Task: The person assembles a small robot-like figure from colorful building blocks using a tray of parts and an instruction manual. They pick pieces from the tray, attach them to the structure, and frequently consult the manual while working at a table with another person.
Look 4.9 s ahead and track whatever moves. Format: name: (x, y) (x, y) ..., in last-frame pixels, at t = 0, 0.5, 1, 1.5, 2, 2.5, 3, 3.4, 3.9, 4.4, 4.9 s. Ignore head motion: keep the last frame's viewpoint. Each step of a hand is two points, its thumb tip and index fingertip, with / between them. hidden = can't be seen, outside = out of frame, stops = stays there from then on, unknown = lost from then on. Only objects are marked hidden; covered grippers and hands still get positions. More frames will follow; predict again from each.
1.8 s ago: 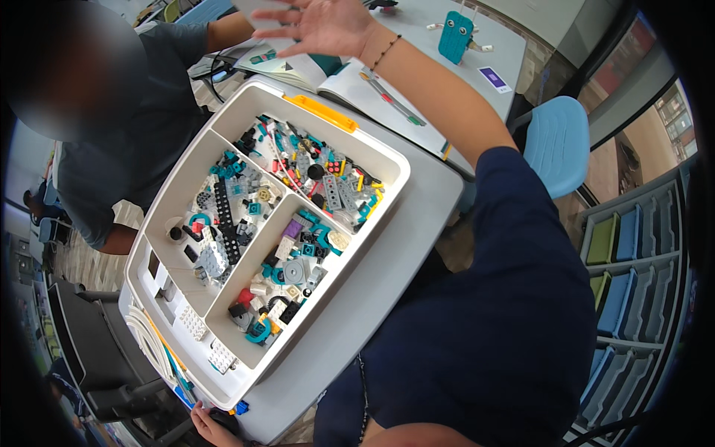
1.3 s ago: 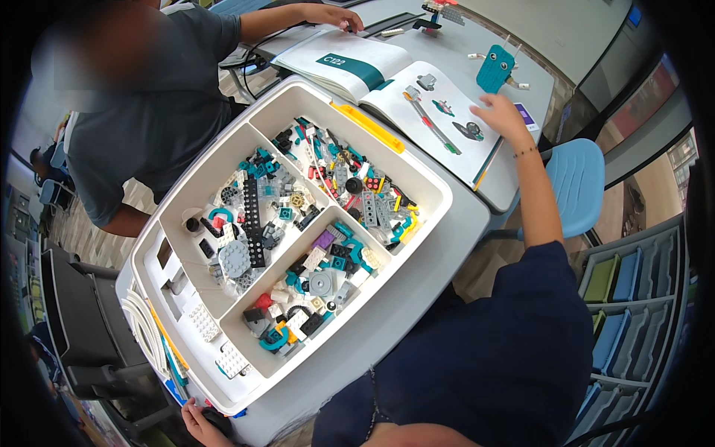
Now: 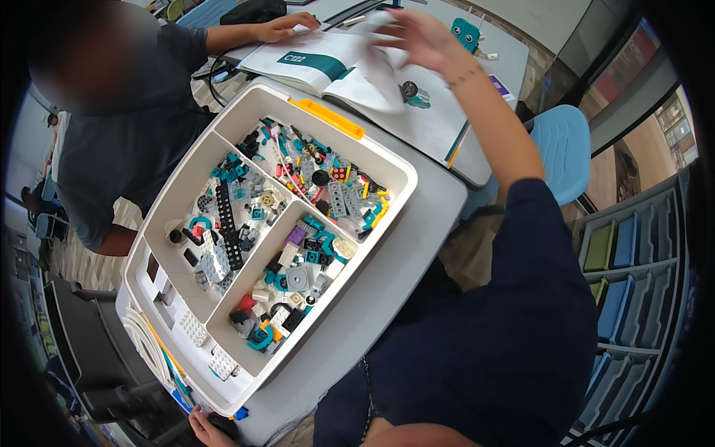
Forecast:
right hand: (392, 10)/(374, 19) (406, 37)/(401, 44) (451, 102)/(468, 90) (428, 33)/(403, 44) (398, 44)/(392, 50) (447, 100)/(464, 92) (464, 63)/(446, 77) (368, 29)/(347, 27) (439, 91)/(455, 78) (448, 98)/(463, 90) (465, 93)/(474, 92)

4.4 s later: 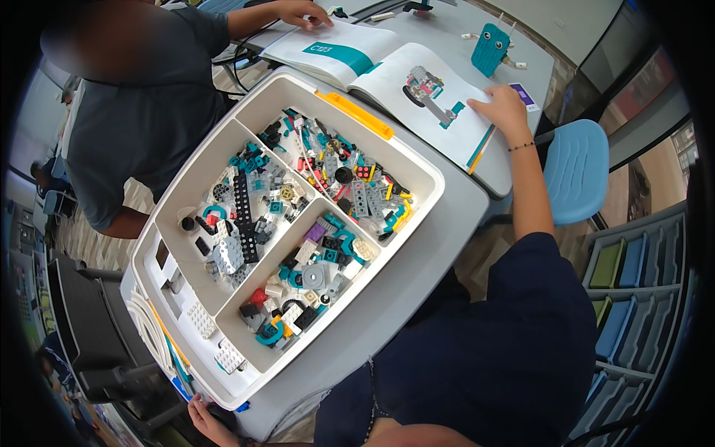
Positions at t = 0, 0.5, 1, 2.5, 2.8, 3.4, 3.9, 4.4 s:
illustrated instruction manual: (378, 68) (377, 66) (379, 66) (379, 65) (378, 66) (379, 66) (384, 67) (395, 62)
right hand: (473, 103)/(489, 96) (491, 99)/(499, 99) (501, 93)/(501, 99) (513, 67)/(497, 61) stops

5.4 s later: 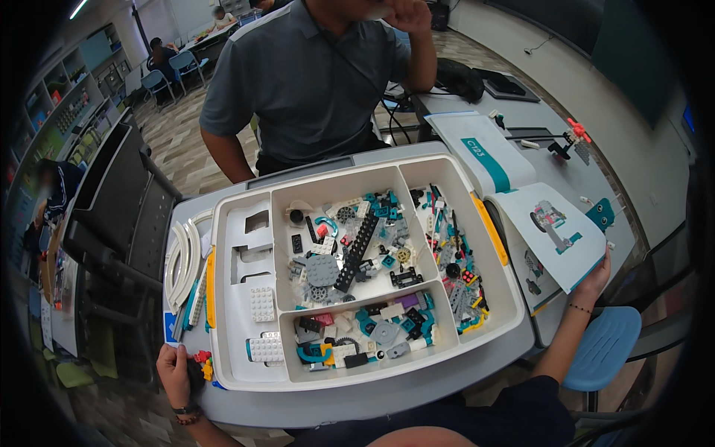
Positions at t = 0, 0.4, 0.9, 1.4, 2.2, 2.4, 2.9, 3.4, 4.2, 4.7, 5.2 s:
left hand: (181, 347)/(186, 359) (182, 344)/(186, 357) (181, 341)/(184, 356) (180, 342)/(182, 356) (174, 341)/(175, 352) stops
right hand: (606, 247)/(599, 234) (605, 247)/(598, 234) (605, 246)/(598, 234) (603, 247)/(596, 233) (618, 261)/(616, 255) (584, 215)/(585, 205) (503, 159)/(513, 157) (512, 156)/(519, 152) (511, 157)/(515, 155) (518, 153)/(515, 144) (532, 151)/(530, 145)

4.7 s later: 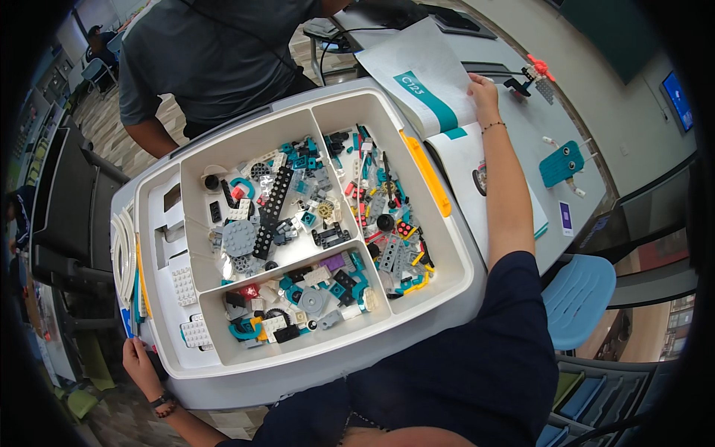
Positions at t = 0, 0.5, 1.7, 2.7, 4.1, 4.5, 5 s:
left hand: (135, 339)/(140, 350) (135, 340)/(141, 350) (133, 335)/(139, 344) (133, 338)/(140, 350) (138, 337)/(140, 337) stops
right hand: (469, 89)/(466, 79) (485, 87)/(482, 80) (499, 129)/(495, 120) (473, 99)/(474, 97) (528, 213)/(542, 209) (534, 218)/(546, 207) (534, 221)/(549, 204)

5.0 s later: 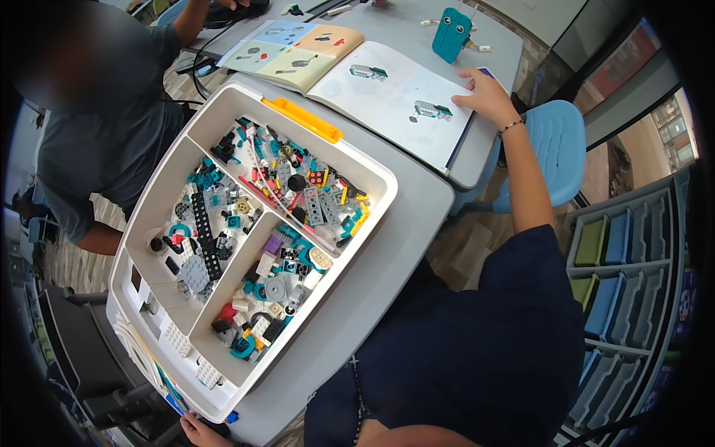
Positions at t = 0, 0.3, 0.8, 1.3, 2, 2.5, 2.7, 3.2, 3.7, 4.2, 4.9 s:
right hand: (456, 99)/(463, 77) (455, 100)/(460, 77) (457, 101)/(459, 73) (354, 42)/(359, 32) (365, 117)/(365, 95) (351, 113)/(359, 98) (350, 111)/(361, 100) (352, 113)/(360, 100) (350, 115)/(360, 103) (350, 113)/(362, 104) (419, 124)/(413, 120)

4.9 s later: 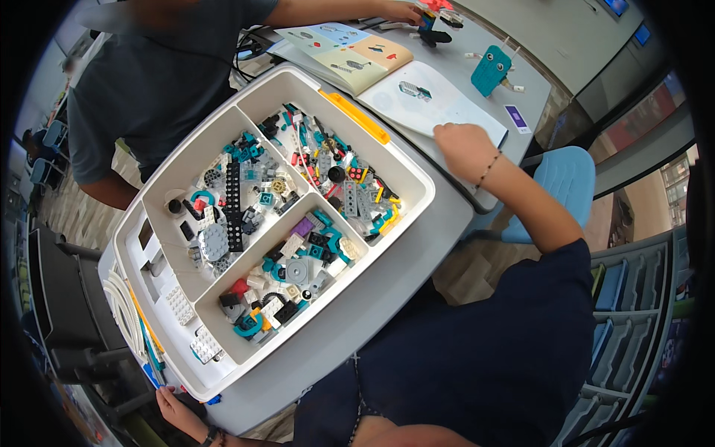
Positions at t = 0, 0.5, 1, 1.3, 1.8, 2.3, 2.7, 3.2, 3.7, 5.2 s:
illustrated instruction manual: (385, 80) (384, 88) (393, 73) (399, 71) (394, 70) (397, 71) (391, 76) (386, 76) (388, 70) (381, 79)
right hand: (452, 146)/(448, 141) (360, 22)/(356, 17) (297, 76)/(289, 69) (326, 81)/(336, 66) (324, 79)/(339, 66) (342, 60)/(348, 59) (410, 86)/(410, 94) (500, 145)/(490, 146) (490, 118)/(482, 122) (490, 122)/(502, 108)

